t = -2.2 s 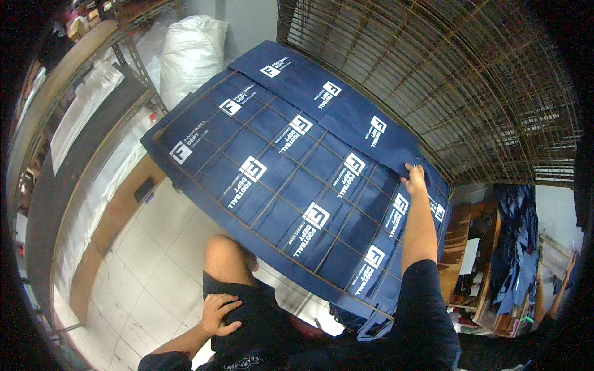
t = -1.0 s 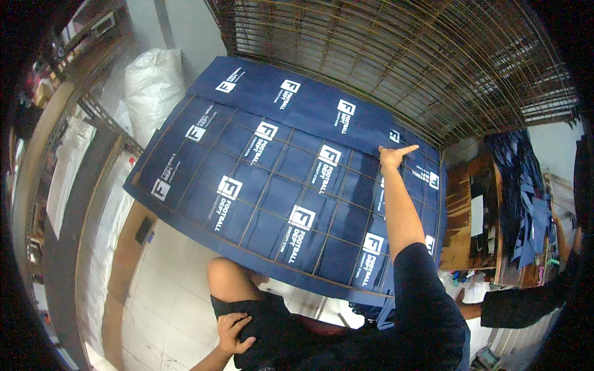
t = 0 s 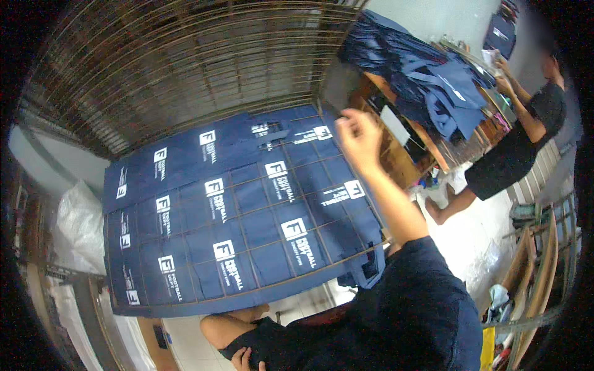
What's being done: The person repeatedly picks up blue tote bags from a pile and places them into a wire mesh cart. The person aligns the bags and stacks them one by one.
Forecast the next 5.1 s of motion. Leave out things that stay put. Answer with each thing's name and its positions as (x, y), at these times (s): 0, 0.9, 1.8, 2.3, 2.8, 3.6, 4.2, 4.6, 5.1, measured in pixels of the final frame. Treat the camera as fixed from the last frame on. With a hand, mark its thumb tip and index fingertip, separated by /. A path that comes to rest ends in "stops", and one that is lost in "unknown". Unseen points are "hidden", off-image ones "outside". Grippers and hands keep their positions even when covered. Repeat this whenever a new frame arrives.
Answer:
blue tote bag with white logo: (452, 93) (498, 93) (375, 250) (320, 166) (276, 132) stops
left hand: (263, 360)/(250, 349) (325, 323)/(316, 308) (329, 273)/(307, 229) (251, 193)/(225, 153) (226, 316)/(198, 308) (257, 346)/(236, 340) (250, 349)/(231, 341) (246, 345)/(230, 337) (333, 306)/(321, 288)
right hand: (343, 123)/(348, 115) (526, 75)/(533, 72) (447, 246)/(422, 232) (405, 181)/(393, 146) (328, 128)/(332, 124) (316, 129)/(331, 124) (364, 124)/(373, 113) (465, 119)/(469, 105) (484, 70)/(483, 61)

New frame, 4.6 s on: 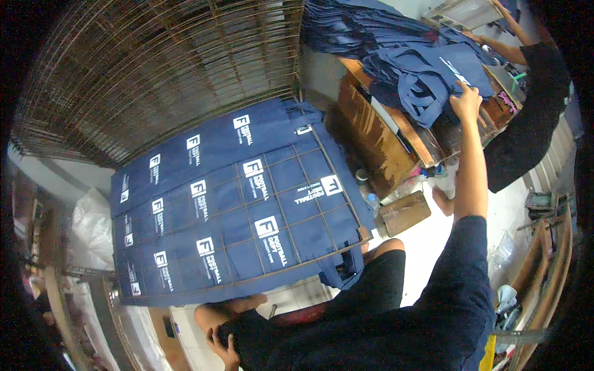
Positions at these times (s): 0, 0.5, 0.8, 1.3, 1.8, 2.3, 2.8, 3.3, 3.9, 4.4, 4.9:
blue tote bag with white logo: (452, 70) (433, 61) (355, 74) (169, 181) (88, 215) (132, 233) (133, 228) (138, 225) (128, 231) stops
blue tote bag with white logo: hidden hidden hidden hidden hidden hidden hidden hidden hidden (429, 85) (444, 75)
left hand: (231, 336)/(217, 328) (294, 305)/(277, 288) (392, 255)/(303, 147) (117, 186)/(109, 172) (61, 248)/(58, 244) (127, 257)/(117, 265) (127, 253)/(115, 257) (131, 254)/(121, 258) (124, 265)/(111, 272) (249, 331)/(236, 322) (232, 324)/(225, 322)
right hand: (456, 97)/(460, 81) (464, 35)/(463, 25) (368, 68)/(363, 50) (257, 288)/(272, 225) (137, 235)/(142, 205) (154, 244)/(157, 227) (153, 243)/(158, 227) (170, 244)/(174, 225) (263, 234)/(268, 213) (393, 172)/(402, 155) (436, 94)/(443, 79)

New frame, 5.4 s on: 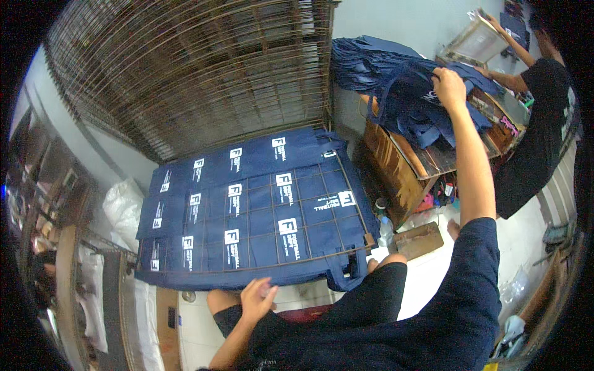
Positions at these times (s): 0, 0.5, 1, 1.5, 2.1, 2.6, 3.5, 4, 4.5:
blue tote bag with white logo: (427, 100) (298, 132) (237, 155) (120, 228) (163, 263) (161, 261) (164, 259) (164, 260) (160, 257)
left hand: (276, 289)/(269, 280) (361, 196)/(301, 143) (200, 161)/(190, 140) (95, 239)/(85, 234) (153, 276)/(147, 274) (150, 274)/(145, 272) (151, 276)/(142, 275) (151, 275)/(145, 281) (163, 287)/(149, 289)
right hand: (433, 77)/(435, 73) (318, 124)/(314, 113) (334, 203)/(327, 198) (166, 243)/(170, 227) (185, 268)/(189, 259) (182, 268)/(188, 260) (232, 255)/(236, 248) (263, 250)/(268, 243) (309, 232)/(314, 219)

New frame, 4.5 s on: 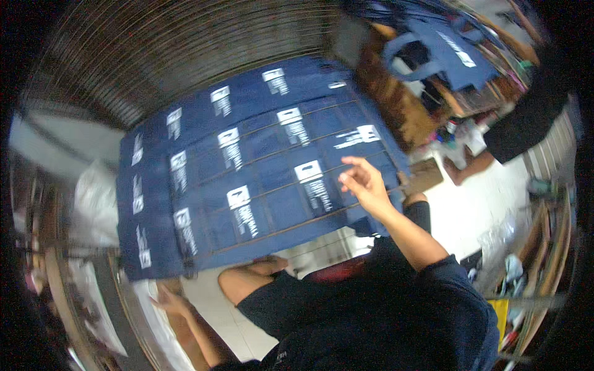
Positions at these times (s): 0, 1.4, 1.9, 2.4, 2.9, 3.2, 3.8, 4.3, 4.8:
blue tote bag with white logo: (452, 51) (510, 148) (336, 153) (219, 148) (175, 168) (175, 172) stops
left hand: (162, 286)/(148, 295) (365, 189)/(437, 170) (269, 220)/(236, 160) (152, 212)/(124, 172) (149, 207)/(140, 206) (148, 213)/(142, 212) (148, 217)/(141, 216) (147, 218)/(140, 217) (132, 226)/(112, 232)

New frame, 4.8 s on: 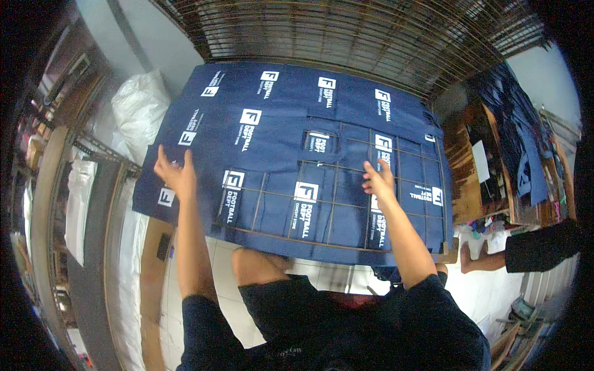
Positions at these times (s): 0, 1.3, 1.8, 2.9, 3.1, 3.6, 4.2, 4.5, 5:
blue tote bag with white logo: (529, 162) (535, 172) (552, 290) (389, 72) (341, 107) (319, 142) (326, 142) (321, 143) (317, 143)
left hand: (186, 153)/(160, 146) (358, 299)/(356, 286) (457, 258)/(474, 275) (349, 21)/(357, 24) (284, 124)/(271, 119) (276, 164)/(245, 155) (277, 163)/(249, 156) (270, 163)/(243, 154) (266, 165)/(240, 154)
right hand: (365, 163)/(377, 160) (558, 179)/(564, 175) (550, 277)/(560, 234) (460, 160)/(457, 152) (443, 146)/(447, 143) (408, 150)/(418, 147) (407, 159)/(418, 156) (403, 165)/(412, 160) (400, 165)/(405, 154)

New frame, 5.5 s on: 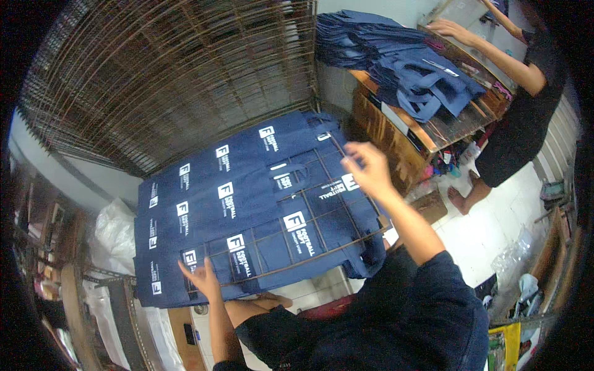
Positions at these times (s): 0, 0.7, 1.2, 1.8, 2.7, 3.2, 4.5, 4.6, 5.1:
blue tote bag with white logo: (445, 78) (439, 72) (505, 128) (458, 203) (295, 170) (284, 182) stops
left hand: (207, 260)/(180, 261) (271, 310)/(247, 301) (361, 247)/(390, 246) (400, 271)/(385, 226) (259, 214)/(233, 195) (254, 216)/(244, 211) (244, 229)/(227, 224) (260, 259)/(248, 256) (352, 310)/(341, 310)
right hand: (347, 160)/(349, 149) (455, 82)/(454, 77) unknown

